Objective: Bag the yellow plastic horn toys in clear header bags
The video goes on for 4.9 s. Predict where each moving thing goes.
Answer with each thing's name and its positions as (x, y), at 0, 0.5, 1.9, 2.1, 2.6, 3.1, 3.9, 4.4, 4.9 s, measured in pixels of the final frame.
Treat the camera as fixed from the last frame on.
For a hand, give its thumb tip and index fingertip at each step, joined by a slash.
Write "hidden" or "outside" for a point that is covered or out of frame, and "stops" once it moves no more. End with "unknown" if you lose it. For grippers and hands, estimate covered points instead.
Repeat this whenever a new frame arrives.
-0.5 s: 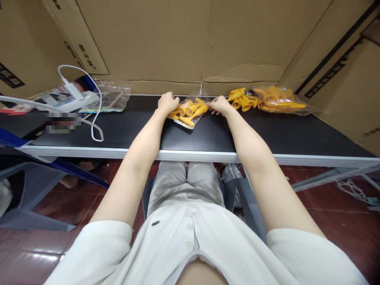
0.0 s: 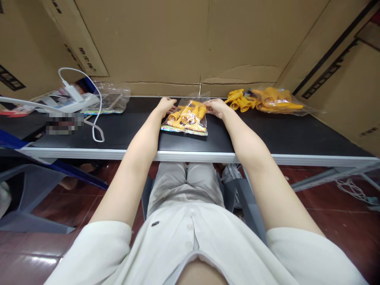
clear header bag of yellow horns: (188, 117) (187, 120) (189, 120) (188, 120) (188, 120) (188, 120) (255, 64) (278, 91) (279, 90)
left hand: (176, 101)/(176, 102) (179, 103)/(176, 105) (172, 110)/(174, 107) (170, 110)/(175, 108) (170, 111)/(175, 108) (172, 103)/(178, 103) (169, 100)/(173, 95) (173, 102)/(176, 96) (171, 102)/(176, 99)
right hand: (203, 106)/(203, 103) (200, 106)/(200, 104) (209, 110)/(205, 107) (210, 109)/(206, 108) (201, 105)/(205, 106) (197, 108)/(203, 108) (265, 69)/(263, 66) (249, 76)/(244, 82) (249, 71)/(241, 73)

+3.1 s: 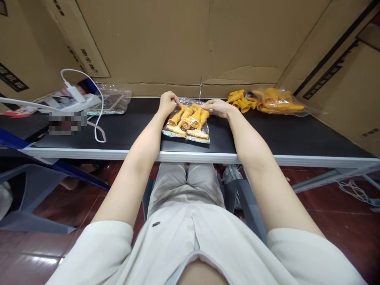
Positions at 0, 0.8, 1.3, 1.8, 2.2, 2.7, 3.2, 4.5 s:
clear header bag of yellow horns: (188, 121) (256, 65) (279, 92) stops
clear bag with colorful header: (112, 101) (112, 101) (112, 101) (112, 101) (112, 101) (112, 101) (112, 101) (155, 100)
left hand: (173, 103)/(178, 104) (170, 100)/(174, 96) (173, 103)/(177, 97) (172, 103)/(176, 100) (170, 105)/(172, 97) (173, 108)/(168, 99) (139, 107)/(123, 102) (164, 115)/(168, 107)
right hand: (197, 108)/(203, 108) (266, 70)/(263, 67) (249, 77)/(244, 83) (250, 72)/(241, 74) (234, 94)/(255, 77) (217, 108)/(217, 104) stops

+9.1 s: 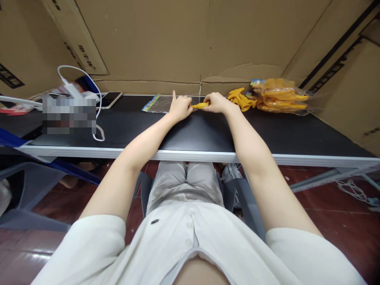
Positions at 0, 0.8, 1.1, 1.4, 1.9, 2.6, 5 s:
clear bag with colorful header: (168, 104) (180, 105) (185, 105) (186, 105) (187, 105) (189, 106) (179, 104)
yellow plastic horn toy: (201, 105) (191, 108) (190, 107) (186, 107) (182, 107) (180, 107) (171, 108)
left hand: (190, 107)/(192, 107) (159, 104)/(158, 101) (167, 108)/(171, 106) (170, 109)/(174, 106) (170, 107)/(175, 106) (170, 106)/(175, 103) (162, 105)/(165, 102)
right hand: (202, 110)/(202, 107) (198, 113)/(198, 112) (196, 112)/(196, 109) (193, 115)/(194, 110) (190, 114)/(190, 110) (185, 112)/(188, 111) unknown

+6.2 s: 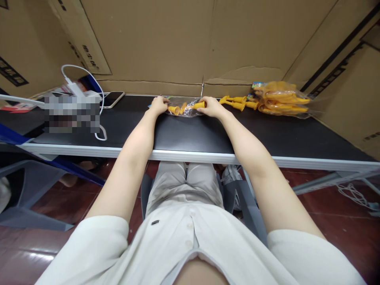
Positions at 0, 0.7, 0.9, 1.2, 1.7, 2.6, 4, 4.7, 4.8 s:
yellow plastic horn toy: (195, 106) (186, 105) (185, 104) (185, 103) (185, 102) (186, 103) (178, 102) stops
yellow plastic horn toy: (233, 103) (233, 103) (233, 103) (233, 103) (233, 103) (233, 103) (224, 95) (207, 93) (202, 99)
left hand: (165, 106)/(168, 102) (169, 108)/(175, 103) (169, 108)/(175, 103) (170, 107)/(176, 105) (170, 107)/(176, 105) (178, 100)/(180, 100) (172, 102)/(174, 103) stops
right hand: (199, 110)/(198, 106) (193, 112)/(196, 111) (191, 106)/(194, 106) (197, 93)/(199, 100) unknown

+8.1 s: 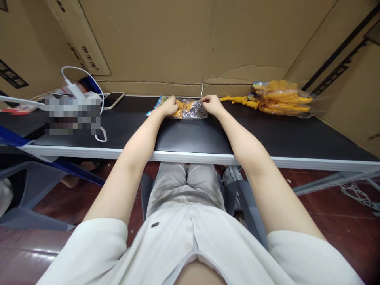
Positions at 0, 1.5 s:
right hand: (206, 105)/(199, 102) (238, 105)/(248, 96)

